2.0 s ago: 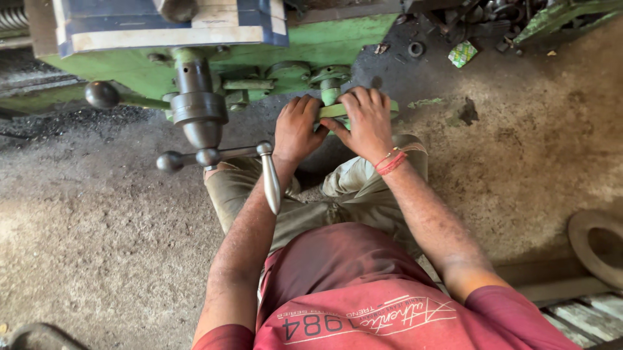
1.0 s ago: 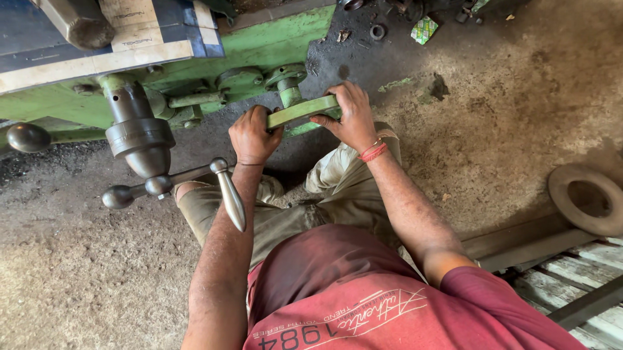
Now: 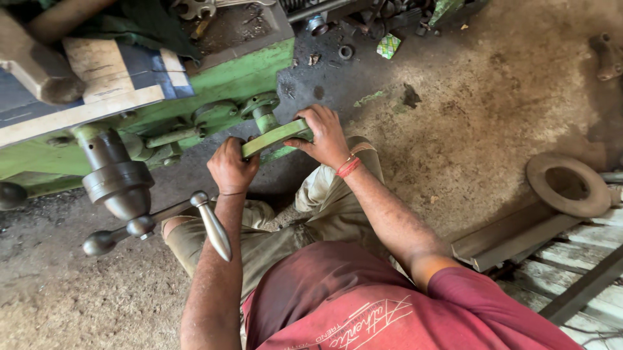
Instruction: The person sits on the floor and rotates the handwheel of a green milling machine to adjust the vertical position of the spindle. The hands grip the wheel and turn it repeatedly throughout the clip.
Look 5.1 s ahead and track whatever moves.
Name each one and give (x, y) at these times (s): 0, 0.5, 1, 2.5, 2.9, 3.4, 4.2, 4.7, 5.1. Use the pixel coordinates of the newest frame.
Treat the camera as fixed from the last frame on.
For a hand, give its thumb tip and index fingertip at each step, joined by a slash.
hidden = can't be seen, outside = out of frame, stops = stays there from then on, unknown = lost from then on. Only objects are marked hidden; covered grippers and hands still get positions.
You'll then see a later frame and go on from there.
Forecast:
green handwheel: (276, 140) (272, 140) (266, 138) (266, 139) (265, 142) (262, 142) (262, 145) stops
left hand: (255, 150)/(243, 146) (251, 149)/(240, 147) (244, 147)/(233, 147) (243, 146)/(231, 150) (244, 145)/(232, 152) (238, 146)/(227, 149) (238, 149)/(229, 154) stops
right hand: (285, 144)/(299, 116) (281, 144)/(294, 117) (274, 143)/(287, 116) (271, 144)/(280, 118) (271, 147)/(281, 119) (267, 147)/(276, 118) (265, 153)/(274, 123) stops

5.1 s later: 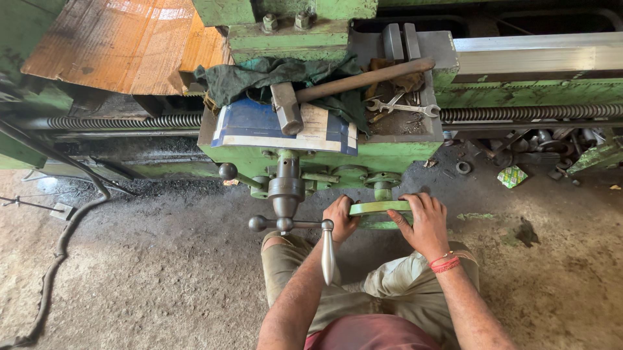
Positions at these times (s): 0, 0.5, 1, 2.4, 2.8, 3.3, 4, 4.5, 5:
left hand: (360, 205)/(351, 207) (359, 205)/(350, 206) (358, 204)/(348, 206) (355, 205)/(345, 209) (354, 206)/(343, 210) (352, 211)/(344, 208) (348, 213)/(342, 207) (356, 214)/(349, 201) (376, 215)/(364, 202)
right hand: (389, 214)/(403, 198) (387, 212)/(401, 197) (385, 212)/(398, 197) (379, 213)/(394, 198) (377, 213)/(391, 197) (378, 211)/(393, 194) (374, 212)/(390, 195) stops

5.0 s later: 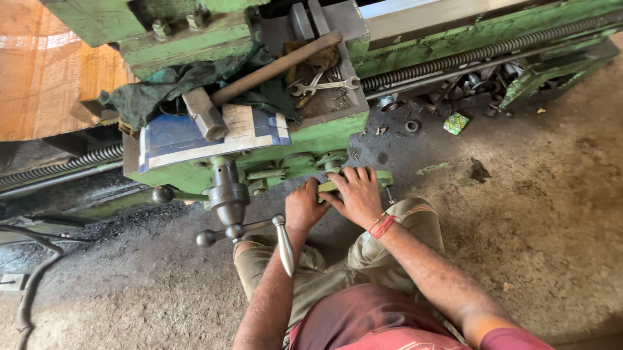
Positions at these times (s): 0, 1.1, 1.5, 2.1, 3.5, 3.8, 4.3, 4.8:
green handwheel: (343, 187) (333, 192) stops
left hand: (330, 197)/(315, 188) (328, 199)/(305, 197) (326, 199)/(304, 197) (324, 200)/(303, 197) (323, 201)/(300, 199) stops
right hand: (321, 196)/(331, 174) (343, 191)/(354, 176) (341, 190)/(352, 175) (339, 192)/(349, 175) (335, 193)/(346, 175) stops

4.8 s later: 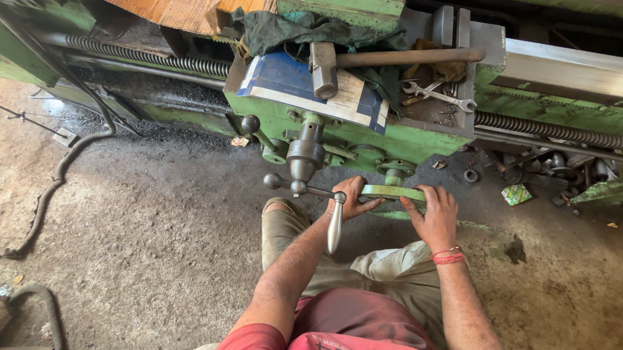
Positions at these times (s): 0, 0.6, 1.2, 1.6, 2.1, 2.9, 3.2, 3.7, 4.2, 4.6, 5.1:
right hand: (401, 200)/(418, 189) (400, 199)/(417, 188) (398, 199)/(415, 188) (398, 199)/(414, 187) (396, 199)/(414, 187) (394, 199)/(412, 186) (393, 199)/(411, 186) (391, 198)/(409, 185) (390, 198)/(407, 184) stops

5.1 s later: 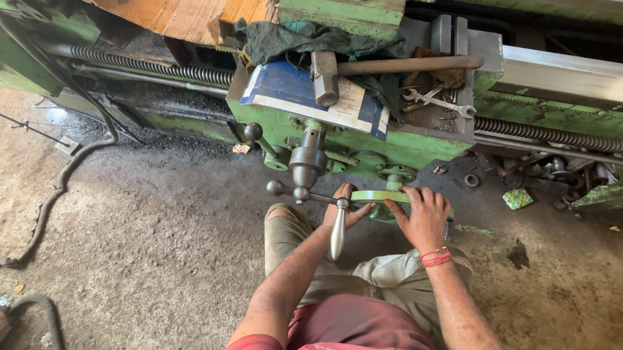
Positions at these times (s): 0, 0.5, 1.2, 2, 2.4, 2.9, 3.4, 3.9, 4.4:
right hand: (386, 203)/(403, 190) (384, 203)/(401, 187) (407, 208)/(420, 193) (403, 207)/(419, 194) (401, 207)/(417, 194) (400, 207)/(416, 194) stops

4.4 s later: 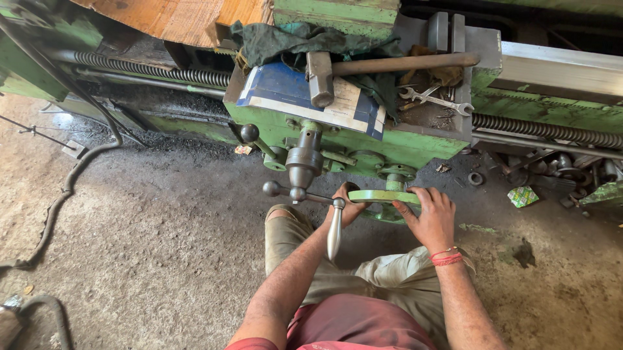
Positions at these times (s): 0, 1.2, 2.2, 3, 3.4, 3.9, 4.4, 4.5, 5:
right hand: (394, 205)/(411, 191) (390, 204)/(409, 191) (387, 204)/(406, 191) (385, 204)/(404, 190) (384, 204)/(402, 191) stops

